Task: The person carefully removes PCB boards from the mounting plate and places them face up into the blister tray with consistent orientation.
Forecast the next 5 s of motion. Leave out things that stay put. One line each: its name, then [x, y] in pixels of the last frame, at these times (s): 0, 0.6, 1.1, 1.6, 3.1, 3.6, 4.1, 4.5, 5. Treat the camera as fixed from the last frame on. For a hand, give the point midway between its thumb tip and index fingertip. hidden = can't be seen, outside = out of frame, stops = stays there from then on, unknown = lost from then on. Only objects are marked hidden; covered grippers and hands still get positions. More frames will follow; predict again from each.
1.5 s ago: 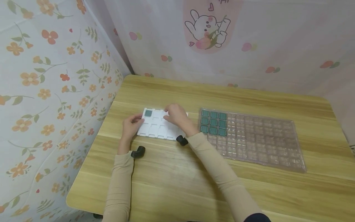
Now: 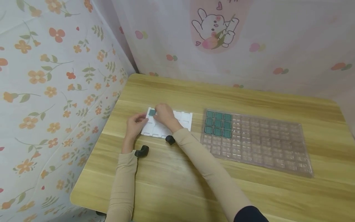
small green square PCB: [152, 112] [151, 113] [151, 112] [153, 112] [167, 115] [172, 118] [177, 121] [184, 123] [193, 125]
right hand: [157, 114] [156, 115] [156, 115] [158, 114] [169, 117] [175, 119] [180, 122] [186, 124] [195, 126]

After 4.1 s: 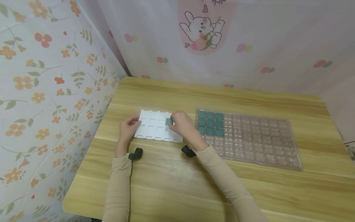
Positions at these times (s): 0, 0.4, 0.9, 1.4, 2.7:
small green square PCB: [169, 121] [176, 123] [185, 125] [194, 130] [210, 139]
right hand: [172, 123] [178, 124] [187, 126] [196, 131] [213, 141]

